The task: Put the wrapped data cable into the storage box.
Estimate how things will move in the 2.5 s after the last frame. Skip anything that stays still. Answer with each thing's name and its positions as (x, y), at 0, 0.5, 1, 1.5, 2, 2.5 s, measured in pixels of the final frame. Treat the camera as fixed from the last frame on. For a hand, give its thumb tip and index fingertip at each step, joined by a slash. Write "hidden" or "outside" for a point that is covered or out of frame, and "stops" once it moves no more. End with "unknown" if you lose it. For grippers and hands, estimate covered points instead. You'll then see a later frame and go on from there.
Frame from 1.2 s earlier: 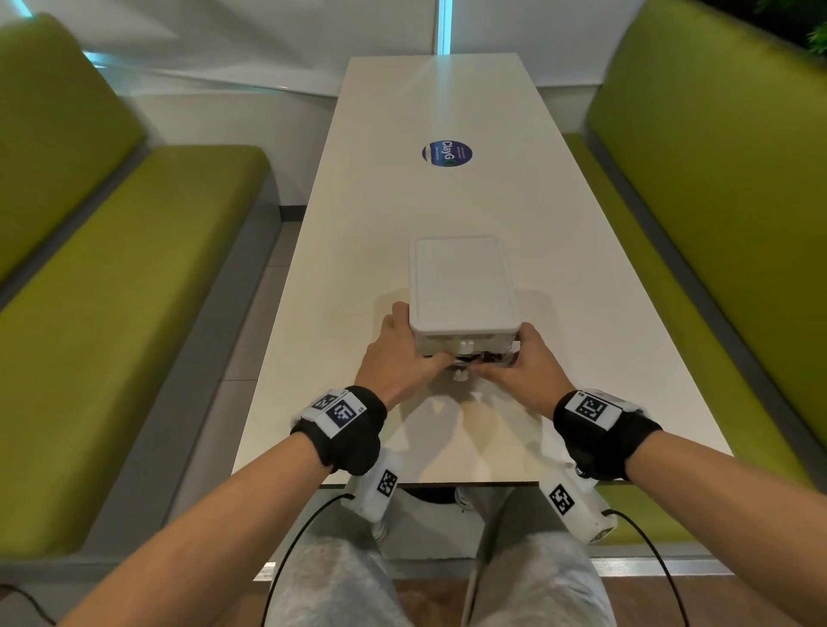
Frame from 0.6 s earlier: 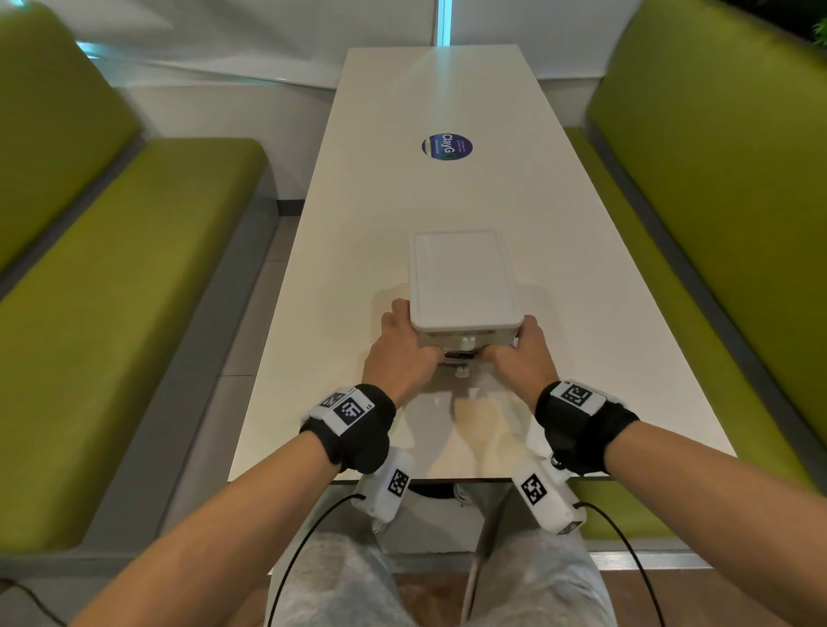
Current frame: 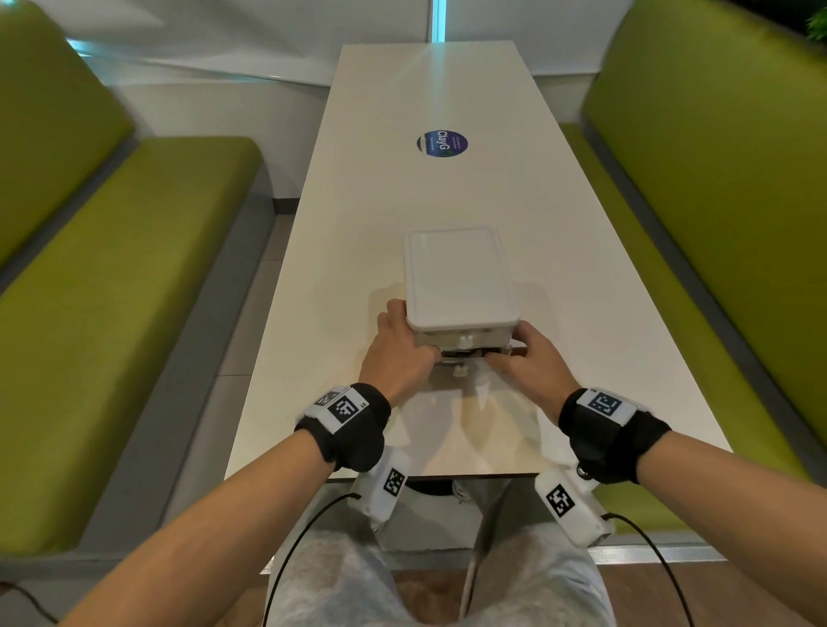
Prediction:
white plastic storage box: (460, 288) (460, 289) (457, 288) (452, 279) (449, 275) (449, 262)
clear storage box drawer: (461, 362) (462, 362) (460, 360) (453, 344) (449, 339) (450, 323)
left hand: (433, 353)/(416, 318) (434, 353)/(415, 318) (454, 369)/(417, 307) (444, 345)/(409, 295) (436, 339)/(406, 297) (430, 322)/(404, 285)
right hand: (486, 356)/(491, 324) (495, 358)/(499, 345) (490, 360)/(479, 358) (477, 341)/(504, 333) (465, 334)/(499, 313) (466, 318)/(493, 297)

